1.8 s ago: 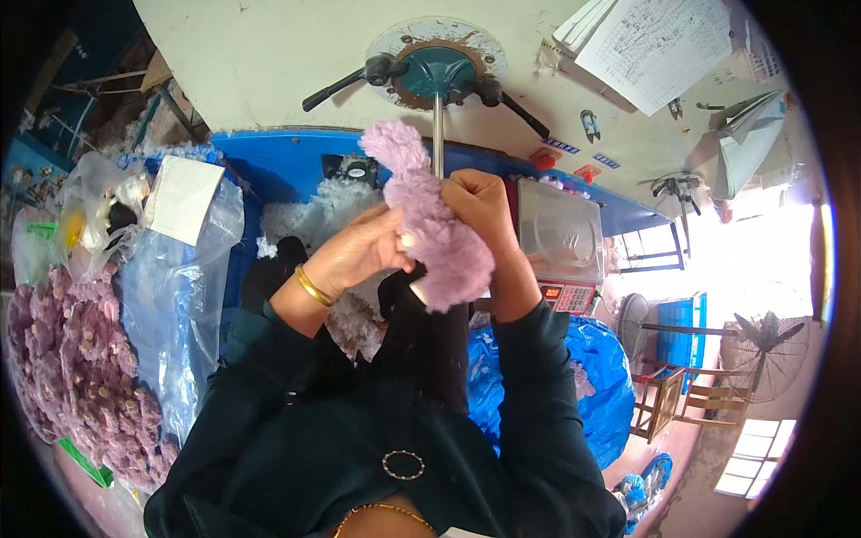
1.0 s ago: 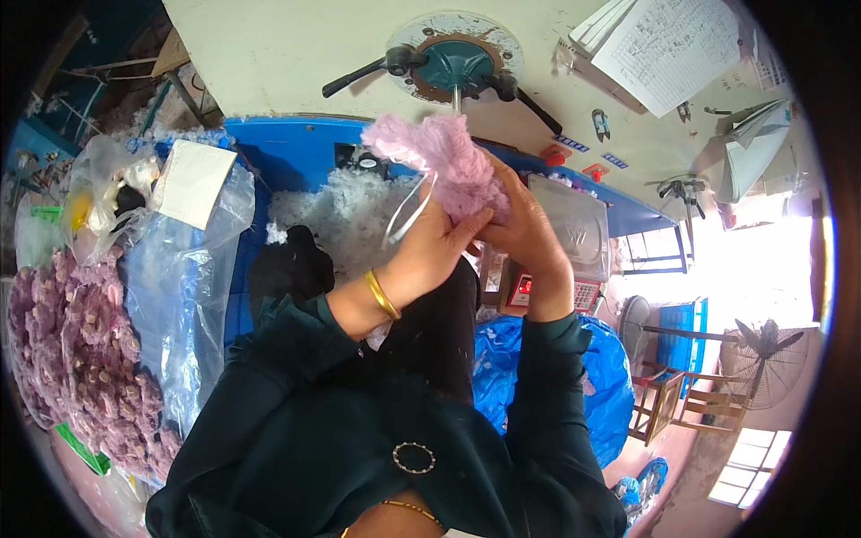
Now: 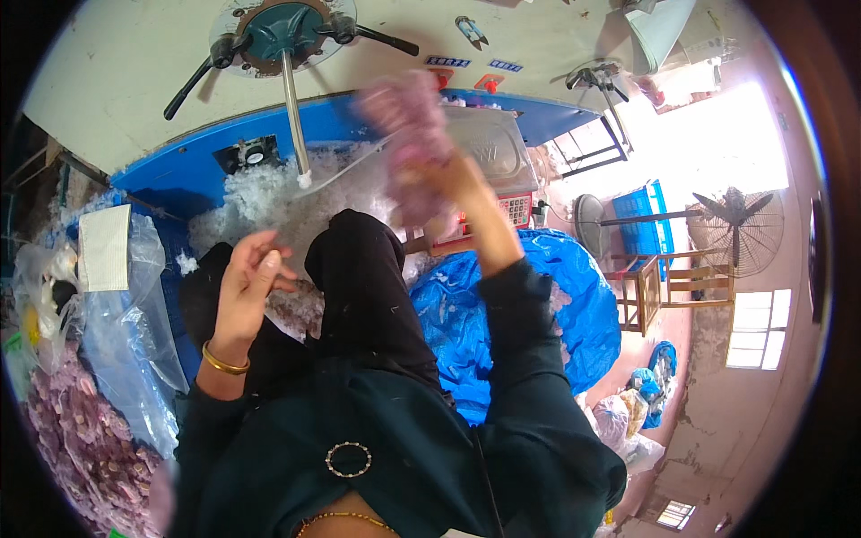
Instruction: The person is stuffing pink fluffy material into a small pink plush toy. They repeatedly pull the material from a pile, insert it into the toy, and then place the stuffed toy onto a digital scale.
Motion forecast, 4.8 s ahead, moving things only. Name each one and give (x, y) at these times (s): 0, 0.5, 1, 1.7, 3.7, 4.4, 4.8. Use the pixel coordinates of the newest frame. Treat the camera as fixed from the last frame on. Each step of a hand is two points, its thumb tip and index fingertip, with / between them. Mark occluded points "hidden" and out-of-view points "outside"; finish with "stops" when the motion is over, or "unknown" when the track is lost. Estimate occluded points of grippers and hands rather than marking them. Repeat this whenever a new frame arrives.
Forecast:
pink plush bunny toy: (417, 151) (477, 155) (352, 222) (363, 109) hidden hidden hidden
pink plush bunny toy: hidden hidden hidden hidden (243, 258) (276, 277) (293, 272)
left hand: (273, 258)/(273, 236) (275, 284)/(278, 279) (297, 296)/(298, 289) (246, 320)/(243, 318) (252, 288)/(243, 253) (260, 291)/(258, 259) (293, 277)/(303, 268)
right hand: (400, 172)/(405, 152) (526, 141)/(531, 156) (379, 251)/(375, 210) (311, 180)/(317, 145) (259, 280)/(278, 259) (290, 317)/(283, 311) (303, 288)/(291, 273)

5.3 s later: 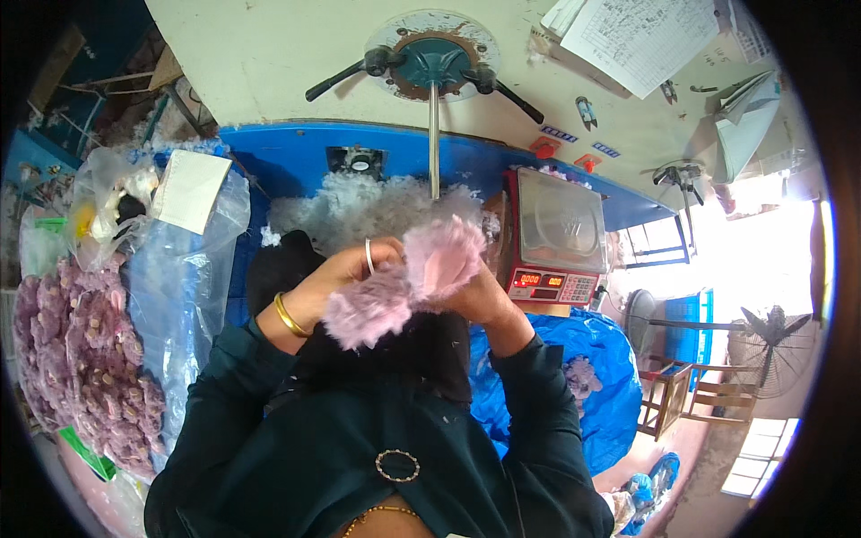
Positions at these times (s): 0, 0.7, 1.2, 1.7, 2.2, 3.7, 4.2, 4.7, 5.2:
pink plush bunny toy: (404, 280) (420, 255) (411, 166) (423, 190) (438, 181) (394, 219) (428, 143) (417, 175) (407, 193)
left hand: (399, 283)/(411, 274) (410, 241)/(416, 232) (396, 158)/(400, 146) (406, 178)/(414, 175) (422, 217)/(417, 197) (399, 209)/(420, 214) (434, 200)/(421, 180) (399, 175)/(420, 173) (422, 229)/(426, 218)
right hand: (413, 303)/(413, 245) (439, 277)/(436, 243) (416, 162)/(448, 141) (436, 137)/(458, 123) (453, 121)/(458, 118) (402, 259)/(405, 251) (422, 101)/(438, 104) (427, 129)/(442, 137) (424, 152)/(445, 161)

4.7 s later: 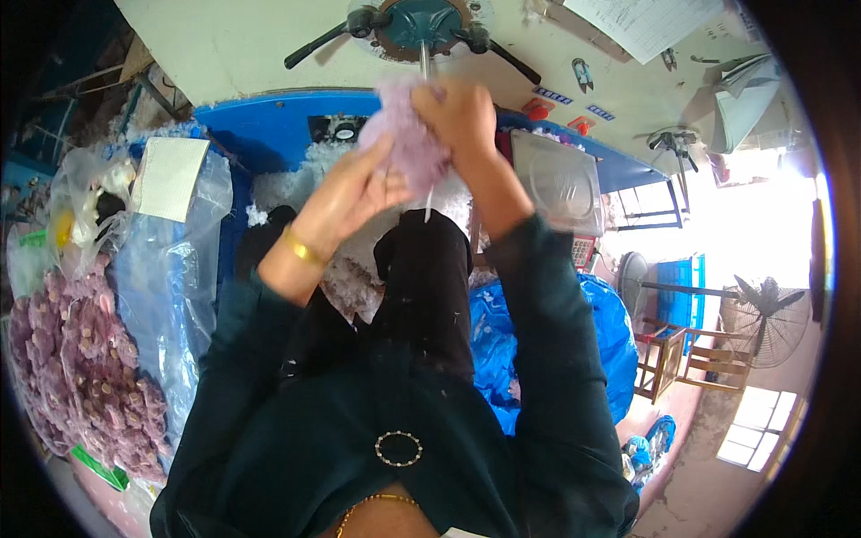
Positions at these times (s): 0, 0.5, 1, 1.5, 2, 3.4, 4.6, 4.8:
pink plush bunny toy: (408, 141) (398, 160) (409, 159) (411, 131) (406, 144) (401, 160) (406, 136) (404, 137)
left hand: (389, 142)/(411, 139) (416, 197)/(420, 186) (396, 180)/(419, 159) (427, 180)/(429, 153) (432, 183)/(438, 161) (427, 165)/(437, 150) (439, 176)/(408, 127) (428, 167)/(397, 131)
right hand: (417, 93)/(432, 101) (415, 116)/(437, 126) (428, 115)/(445, 133) (425, 115)/(438, 126) (418, 114)/(437, 128) (413, 206)/(420, 130) (413, 172)/(436, 119) (399, 178)/(435, 121)

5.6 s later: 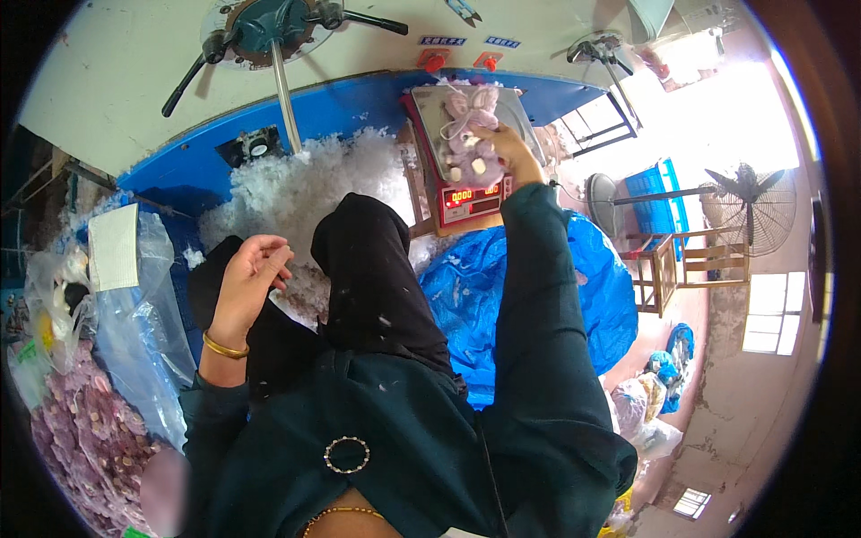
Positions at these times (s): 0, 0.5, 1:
pink plush bunny toy: (472, 137) (481, 143) (353, 197)
left hand: (283, 251)/(284, 243) (276, 267)/(282, 264) (359, 275)/(324, 224)
right hand: (470, 124)/(476, 128) (524, 115)/(526, 129) (322, 242)/(326, 165)

